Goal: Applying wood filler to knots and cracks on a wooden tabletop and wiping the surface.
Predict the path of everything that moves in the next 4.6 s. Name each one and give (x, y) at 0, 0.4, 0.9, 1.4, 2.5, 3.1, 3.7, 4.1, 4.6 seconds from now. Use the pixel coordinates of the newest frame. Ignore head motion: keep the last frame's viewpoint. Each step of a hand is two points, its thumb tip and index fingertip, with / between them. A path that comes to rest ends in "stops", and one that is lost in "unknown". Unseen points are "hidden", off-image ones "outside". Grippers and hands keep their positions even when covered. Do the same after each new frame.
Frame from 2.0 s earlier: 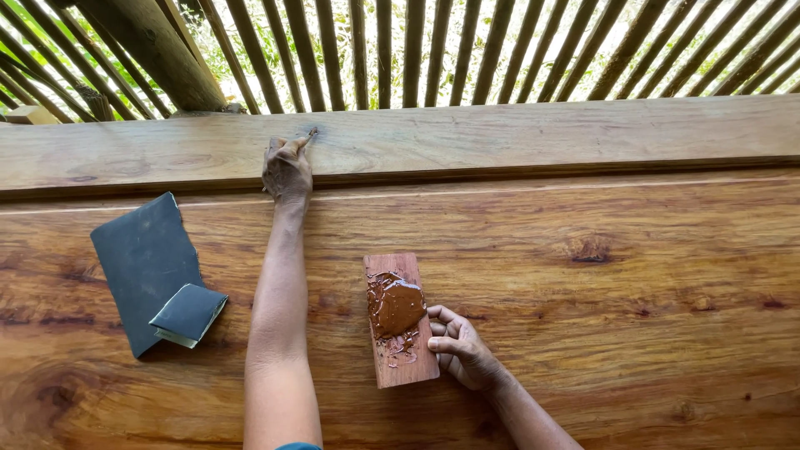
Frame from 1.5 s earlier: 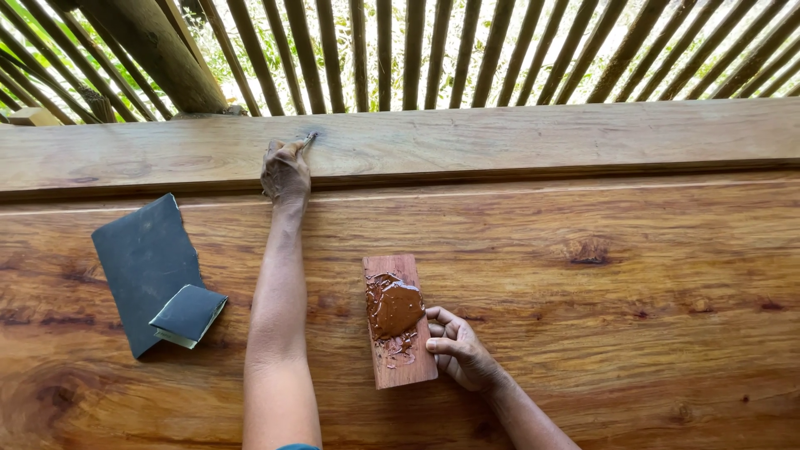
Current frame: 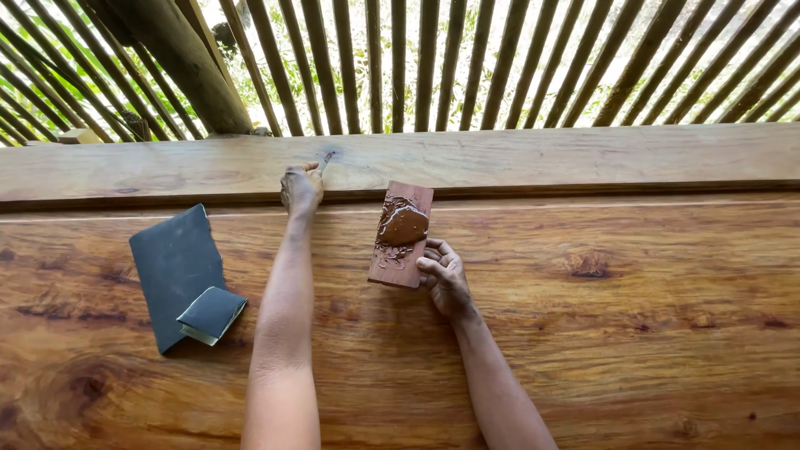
thin wooden applicator stick: (321, 167) (328, 168) (345, 207) (345, 222) (313, 156) stops
left hand: (319, 172)/(322, 168) (320, 169)/(328, 164) (341, 202)/(335, 205) (337, 222)/(340, 221) (308, 158)/(313, 158) (308, 157)/(311, 156) stops

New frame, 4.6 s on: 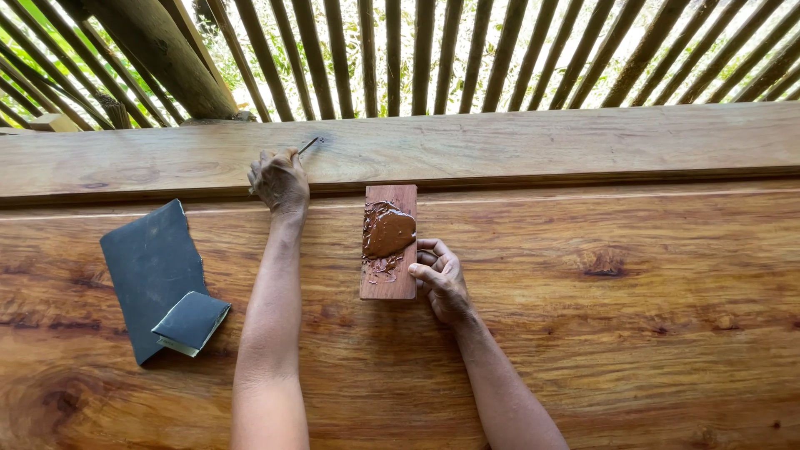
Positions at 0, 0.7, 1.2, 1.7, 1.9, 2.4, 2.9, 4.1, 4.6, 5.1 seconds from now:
wooden block with brown filler: (389, 241) (388, 241) (386, 239) (397, 249) (397, 265) (370, 391) (365, 414) (407, 426) (402, 442) outside
thin wooden applicator stick: (300, 151) (303, 155) (294, 159) (337, 278) (317, 421) outside outside outside outside outside
left hand: (293, 156)/(294, 154) (299, 163)/(303, 156) (291, 166)/(295, 164) (317, 300)/(337, 272) (303, 446)/(305, 424) outside outside outside outside outside
right hand: (411, 266)/(411, 243) (410, 265)/(411, 243) (409, 263)/(410, 242) (417, 275)/(422, 255) (421, 287)/(422, 271) (403, 398)/(399, 381) (401, 429)/(393, 407) (441, 448)/(432, 418) outside/(428, 442) outside

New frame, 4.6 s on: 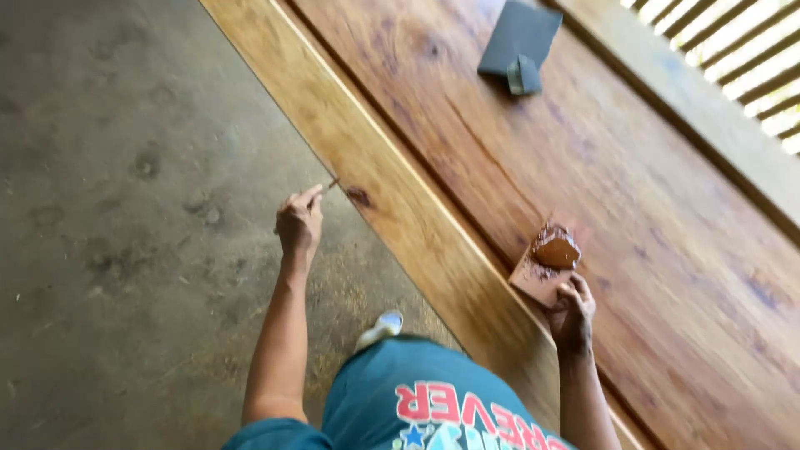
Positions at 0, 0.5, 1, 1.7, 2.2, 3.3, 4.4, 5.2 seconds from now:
wooden block with brown filler: (551, 259) (544, 271) (541, 270) (539, 270) (536, 267) (539, 266) (504, 259) (506, 266)
thin wooden applicator stick: (322, 190) (330, 193) (331, 193) (333, 194) (337, 196) (326, 192) (484, 241) (350, 195)
left hand: (316, 199)/(320, 189) (324, 201)/(327, 192) (324, 202)/(328, 192) (327, 204)/(330, 194) (332, 206)/(336, 197) (323, 200)/(326, 191) (471, 245)/(480, 238) (347, 204)/(353, 192)
right hand: (561, 288)/(566, 274) (553, 299)/(559, 285) (551, 300)/(557, 285) (548, 299)/(555, 284) (546, 297)/(552, 281) (548, 295)/(554, 280) (521, 294)/(519, 270) (518, 300)/(520, 278)

